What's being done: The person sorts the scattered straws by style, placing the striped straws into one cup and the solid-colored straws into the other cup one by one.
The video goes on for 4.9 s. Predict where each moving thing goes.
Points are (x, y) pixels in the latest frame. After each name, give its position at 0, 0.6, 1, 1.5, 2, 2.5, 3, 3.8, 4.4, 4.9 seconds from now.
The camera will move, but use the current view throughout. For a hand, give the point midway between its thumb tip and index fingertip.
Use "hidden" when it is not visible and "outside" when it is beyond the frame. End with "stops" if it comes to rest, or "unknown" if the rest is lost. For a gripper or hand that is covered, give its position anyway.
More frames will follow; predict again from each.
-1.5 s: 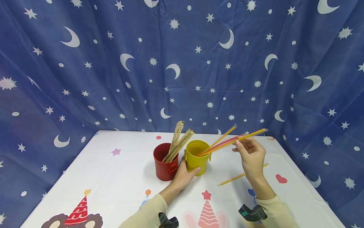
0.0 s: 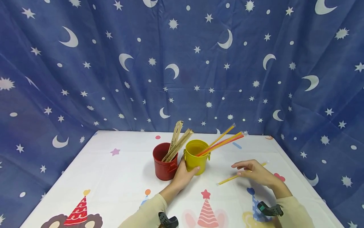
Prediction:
yellow wrapped straw: (243, 174) (244, 173) (245, 175) (246, 173) (243, 170) (238, 167) (231, 151) (244, 136) (232, 139) (226, 141)
right hand: (233, 170) (238, 174) (238, 176) (238, 171) (233, 169) (231, 164) (229, 149) (245, 136) (229, 139) (224, 142)

